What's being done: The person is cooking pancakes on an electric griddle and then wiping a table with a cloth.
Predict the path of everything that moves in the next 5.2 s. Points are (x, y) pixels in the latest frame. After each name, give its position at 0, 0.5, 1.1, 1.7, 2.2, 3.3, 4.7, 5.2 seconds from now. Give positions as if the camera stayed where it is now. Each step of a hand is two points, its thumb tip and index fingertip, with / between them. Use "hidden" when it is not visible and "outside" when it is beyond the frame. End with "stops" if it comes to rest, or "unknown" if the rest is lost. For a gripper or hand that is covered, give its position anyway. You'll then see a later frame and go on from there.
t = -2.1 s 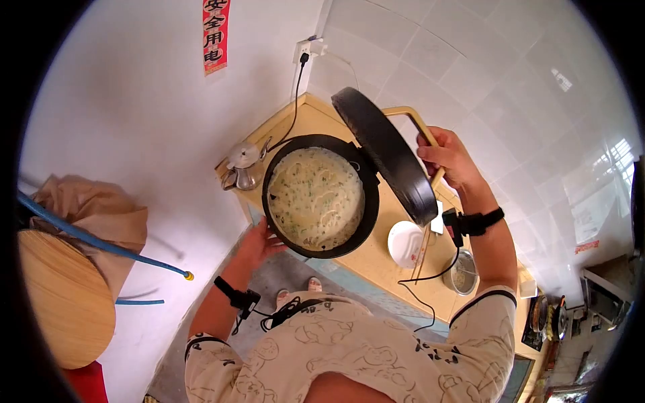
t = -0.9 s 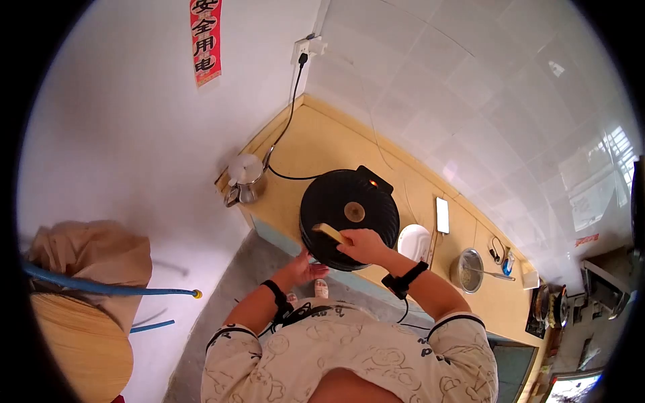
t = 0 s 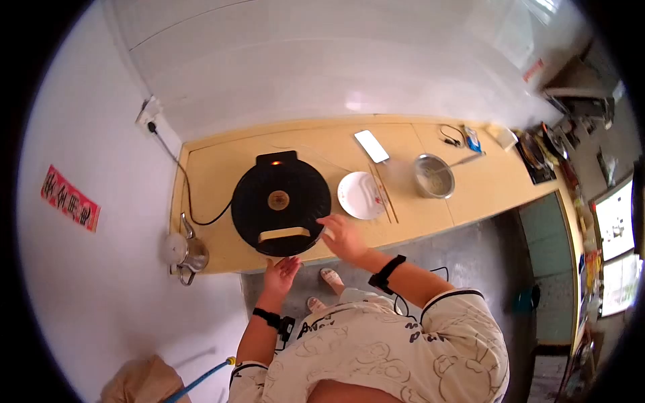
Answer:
white ceramic bowl: (362, 195) (362, 195) (360, 197) (447, 223) (476, 206) (465, 174) (466, 166) (466, 166)
pair of wooden chopsticks: (383, 192) (383, 190) (381, 184) (464, 204) (493, 203) (474, 169) (458, 161) (462, 162)
steel batter bowl with ladle: (433, 176) (433, 176) (433, 176) (433, 176) (433, 176) (428, 151) (417, 133) (417, 133)
left hand: (268, 255)/(288, 254) (293, 280)/(305, 283) (343, 284)/(350, 283) (362, 277)/(359, 280) (382, 247)/(378, 249) (413, 168)/(414, 170) (376, 220)/(377, 222) (380, 236)/(381, 237)
right hand: (323, 234)/(320, 219) (387, 211)/(401, 203) (379, 204)/(379, 205) (463, 226)/(459, 226) (485, 218)/(483, 220) (474, 184)/(472, 185) (462, 177)/(464, 169) (467, 171)/(469, 162)

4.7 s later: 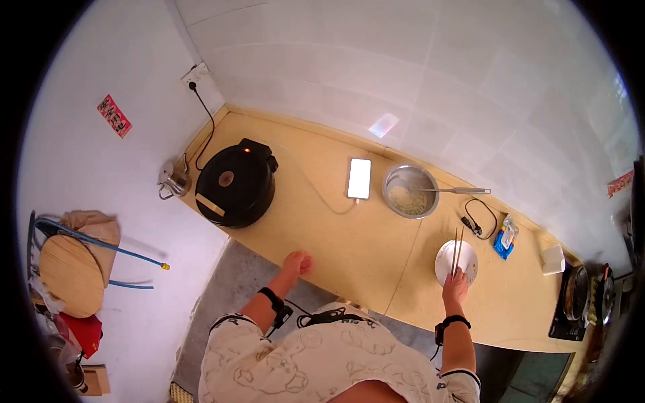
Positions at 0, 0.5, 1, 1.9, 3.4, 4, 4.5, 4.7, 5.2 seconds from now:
black electric griddle: (236, 184) (236, 184) (236, 184) (232, 183) (233, 182) (239, 173) (280, 176) (295, 176) (282, 172)
smartphone with lit screen: (359, 178) (359, 178) (359, 178) (359, 175) (307, 61) (173, 42) (136, 85) (150, 140) (170, 221)
left hand: (303, 248)/(307, 252) (288, 263)/(292, 265) (311, 228)/(315, 230) (201, 193)/(196, 199) (217, 198)/(218, 200) (231, 187)/(223, 193) (277, 188)/(281, 193) (283, 190)/(295, 191) (148, 205)/(176, 214)
right hand: (450, 273)/(459, 265) (453, 269)/(463, 261) (390, 237)/(401, 221) (348, 192)/(371, 181) (302, 78)/(315, 44) (174, 63)/(166, 31) (146, 100)/(131, 70) (159, 143)/(143, 112) (184, 209)/(169, 196)

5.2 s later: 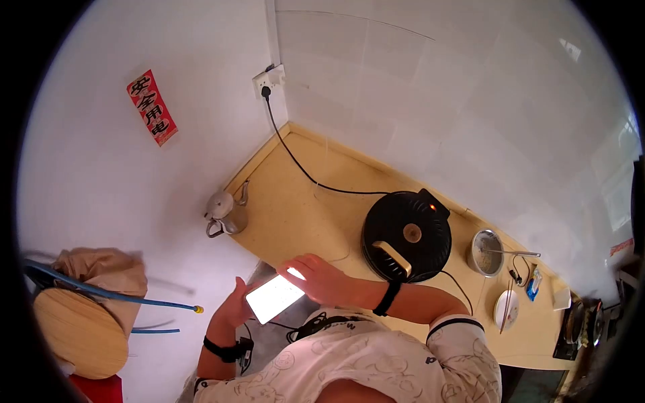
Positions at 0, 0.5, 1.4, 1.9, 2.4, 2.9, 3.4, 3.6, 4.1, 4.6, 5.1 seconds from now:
smartphone with lit screen: (275, 296) (266, 274) (262, 242) (259, 241) (259, 241) (259, 241) (259, 241) (259, 241) hidden hidden hidden
black griddle power cord: (307, 175) (307, 175) (307, 175) (307, 175) (307, 175) (307, 175) (317, 172) (323, 167) (314, 178) (329, 187) (329, 187)
left hand: (233, 273)/(273, 282) (227, 259)/(263, 265) (226, 239)/(251, 240) (229, 248)/(236, 258) (379, 259)/(384, 248) (355, 228)/(356, 230) (343, 179)/(343, 180) (349, 171)/(349, 169) (329, 181)/(328, 185) (336, 203)/(336, 205) (430, 285)/(434, 274)
right hand: (303, 284)/(281, 267) (310, 288)/(302, 251) (411, 279)/(421, 261) (403, 262)/(407, 253) (403, 269)/(407, 261) (424, 287)/(428, 279) (423, 287)/(426, 278) (422, 284)/(425, 276) (417, 280)/(422, 271) (445, 305)/(458, 294) unknown

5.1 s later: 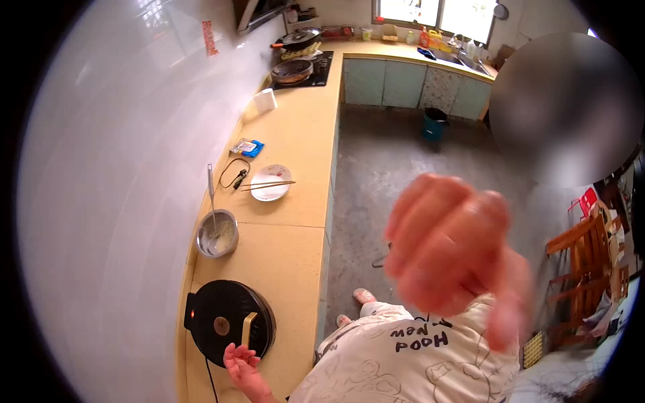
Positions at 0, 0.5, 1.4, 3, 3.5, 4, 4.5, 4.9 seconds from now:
blue cleaning cloth: hidden (426, 54) (426, 54) (426, 54) (426, 54) (425, 52) (429, 34) (422, 27)
left hand: (236, 354)/(229, 342) (318, 263)/(306, 249) (417, 96)/(413, 93) unknown
right hand: (403, 303)/(452, 332) (538, 186)/(570, 209) (497, 83)/(497, 72) (453, 55)/(452, 52) (441, 54)/(440, 52) (431, 62)/(429, 61) (429, 34)/(425, 31) (428, 32)/(427, 30)

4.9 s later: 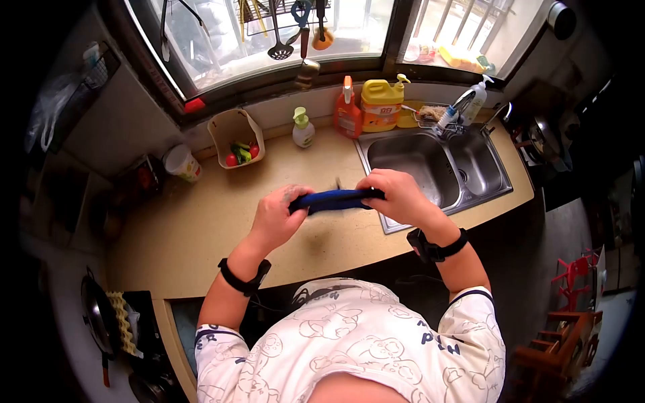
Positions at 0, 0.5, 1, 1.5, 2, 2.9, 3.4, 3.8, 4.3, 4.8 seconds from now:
blue cleaning cloth: (337, 200) (316, 239) (335, 185) (263, 206) (262, 197) (466, 256) (535, 294) (570, 293) (588, 260) (599, 240)
left hand: (303, 205)/(309, 191) (298, 247)/(296, 237) (270, 270)/(248, 250) (270, 275)/(245, 253) (271, 276)/(247, 254) (412, 246)/(416, 250) (535, 289)/(534, 305) (565, 292)/(559, 298) (582, 262)/(580, 263) (590, 228)/(588, 228)
right hand: (367, 200)/(360, 186) (339, 234)/(333, 220) (318, 202)/(326, 181) (261, 227)/(254, 211) (258, 219)/(252, 206) (473, 258)/(460, 251) (532, 294)/(526, 295) (560, 297)/(560, 291) (583, 268)/(580, 263) (597, 240)/(593, 237)

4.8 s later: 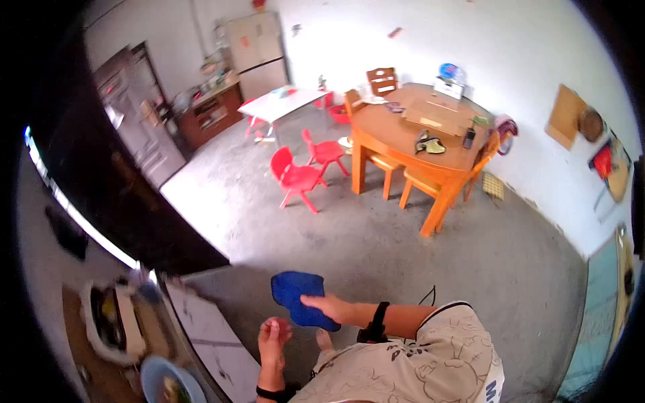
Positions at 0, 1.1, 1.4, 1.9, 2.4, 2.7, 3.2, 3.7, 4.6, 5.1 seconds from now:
blue cleaning cloth: (302, 297) (283, 169) (290, 149) (321, 123) (331, 121) (327, 121) (321, 121) (304, 131) (241, 174) (222, 159)
fly swatter with red handle and green head: (478, 122) (478, 122) (478, 122) (478, 122) (466, 128) (465, 130) (464, 123) (436, 98) (331, 44) (279, 54)
left hand: (278, 321)/(279, 320) (281, 161)/(283, 165) (289, 143)/(290, 146) (322, 118)/(323, 121) (330, 116)/(328, 121) (327, 117)/(325, 122) (320, 118)/(319, 122) (303, 127)/(303, 131) (236, 170)/(236, 175) (218, 158)/(218, 162)
right hand: (302, 294)/(294, 300) (350, 113)/(350, 114) (379, 80)/(380, 83) (431, 83)/(432, 85) (437, 111)/(439, 113) (433, 112)/(435, 115) (434, 107)/(435, 109) (411, 82)/(408, 81) (285, 55)/(292, 47) (257, 82)/(259, 78)

